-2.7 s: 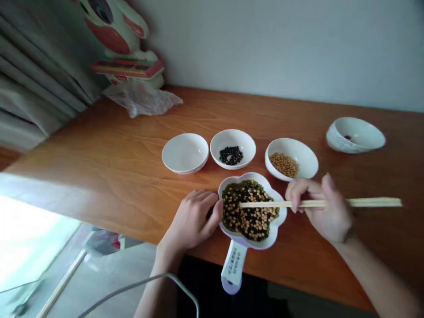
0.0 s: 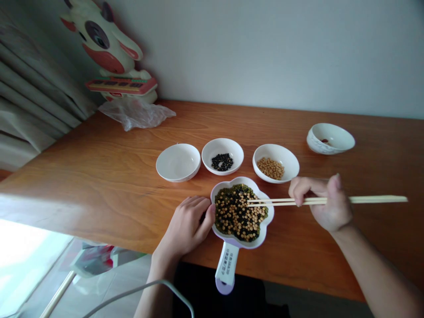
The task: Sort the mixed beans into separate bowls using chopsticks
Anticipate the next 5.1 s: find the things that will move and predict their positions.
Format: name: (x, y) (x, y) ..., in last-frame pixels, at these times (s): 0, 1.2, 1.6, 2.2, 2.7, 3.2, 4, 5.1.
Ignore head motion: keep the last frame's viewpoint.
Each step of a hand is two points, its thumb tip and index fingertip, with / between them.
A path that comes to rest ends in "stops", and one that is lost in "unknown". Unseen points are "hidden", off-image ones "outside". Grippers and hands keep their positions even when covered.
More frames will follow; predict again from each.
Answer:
pair of wooden chopsticks: (327, 201) (370, 190) (336, 191) (327, 198) (328, 201) (360, 193) (363, 205) (310, 201)
right hand: (341, 176)/(302, 209) outside/(340, 184) (346, 164)/(306, 198) (332, 177)/(295, 205) (334, 179)/(297, 208) outside/(334, 191) (394, 194)/(315, 192) (321, 179)/(284, 205)

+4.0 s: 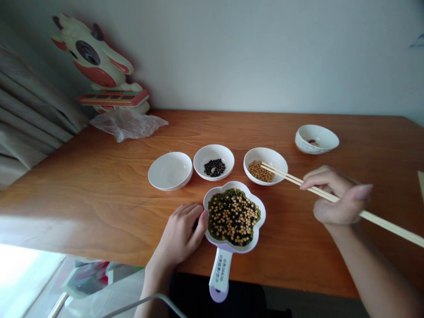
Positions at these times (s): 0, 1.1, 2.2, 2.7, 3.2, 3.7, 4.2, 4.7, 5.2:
pair of wooden chopsticks: (343, 202) (297, 201) (338, 210) (337, 209) (308, 207) (295, 204) (303, 206) (291, 210) (287, 211)
right hand: (368, 190)/(302, 192) (305, 179)/(274, 207) (366, 200)/(298, 202) (353, 200)/(298, 191) (322, 184)/(279, 208) (304, 184)/(270, 208) (315, 184)/(277, 209) (297, 194)/(264, 210) (282, 196)/(262, 211)

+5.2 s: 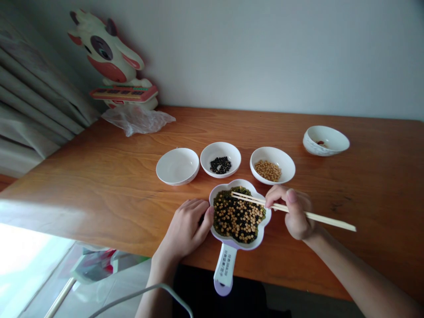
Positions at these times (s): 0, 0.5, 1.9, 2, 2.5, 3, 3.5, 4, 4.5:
pair of wooden chopsticks: (294, 211) (293, 209) (294, 207) (295, 206) (297, 206) (304, 206) (339, 214) (340, 205) (311, 202)
right hand: (289, 195)/(268, 210) (296, 192)/(269, 209) (293, 187)/(271, 207) (295, 187)/(272, 208) (291, 189)/(273, 208) (304, 183)/(278, 206) (344, 200)/(299, 199) (355, 186)/(304, 197) (312, 180)/(282, 204)

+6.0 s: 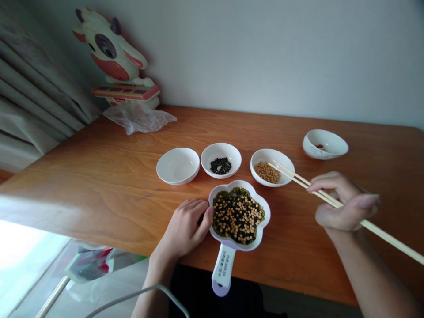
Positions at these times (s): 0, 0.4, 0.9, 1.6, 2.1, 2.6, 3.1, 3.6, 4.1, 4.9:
pair of wooden chopsticks: (346, 211) (331, 204) (311, 201) (307, 200) (337, 206) (346, 208) (298, 208) (277, 215) stops
right hand: (370, 198)/(308, 194) (339, 178)/(296, 205) (309, 179)/(283, 205) (308, 178)/(280, 204) (371, 190)/(307, 203) (378, 201)/(310, 196) (301, 189)/(272, 207) (275, 198)/(256, 214) stops

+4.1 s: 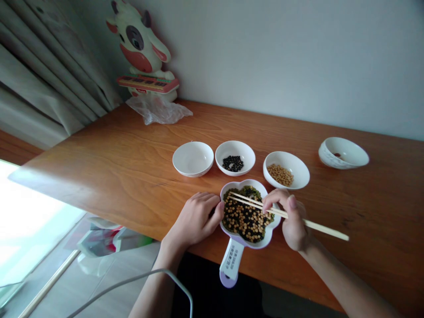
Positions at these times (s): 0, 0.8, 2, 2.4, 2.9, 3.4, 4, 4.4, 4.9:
pair of wooden chopsticks: (289, 216) (288, 217) (361, 220) (300, 215) (289, 215) (291, 217) (347, 226) (350, 218) (364, 211)
right hand: (291, 200)/(266, 214) (291, 199)/(265, 215) (389, 210)/(319, 198) (310, 196)/(276, 213) (293, 198)/(267, 214) (298, 199)/(268, 215) (358, 220)/(307, 205) (361, 206)/(312, 198) (387, 194)/(320, 196)

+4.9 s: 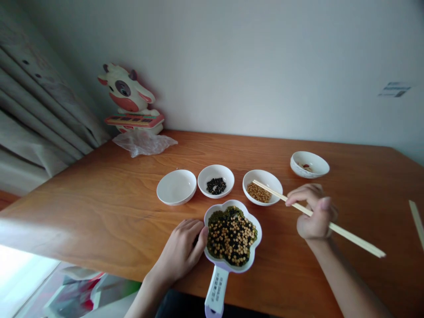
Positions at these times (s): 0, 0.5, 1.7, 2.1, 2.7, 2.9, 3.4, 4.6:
pair of wooden chopsticks: (319, 218) (328, 209) (311, 225) (295, 215) (284, 212) (282, 207) (279, 202) (304, 219)
purple and white flower-shaped dish with handle: (232, 237) (232, 237) (232, 237) (232, 237) (232, 237) (235, 236) (238, 226) (236, 225)
left hand: (208, 230)/(202, 244) (214, 227)/(205, 241) (218, 230)/(202, 235) (213, 228)/(198, 238) (215, 244)/(197, 244) (215, 262)/(197, 243) (222, 259)/(202, 239) (200, 256)/(204, 241)
right hand: (328, 202)/(289, 208) (307, 181)/(285, 211) (287, 193)/(270, 222) (282, 186)/(266, 215) (274, 188)/(262, 212) (274, 185)/(261, 210) (267, 182)/(256, 204) (288, 194)/(271, 214)

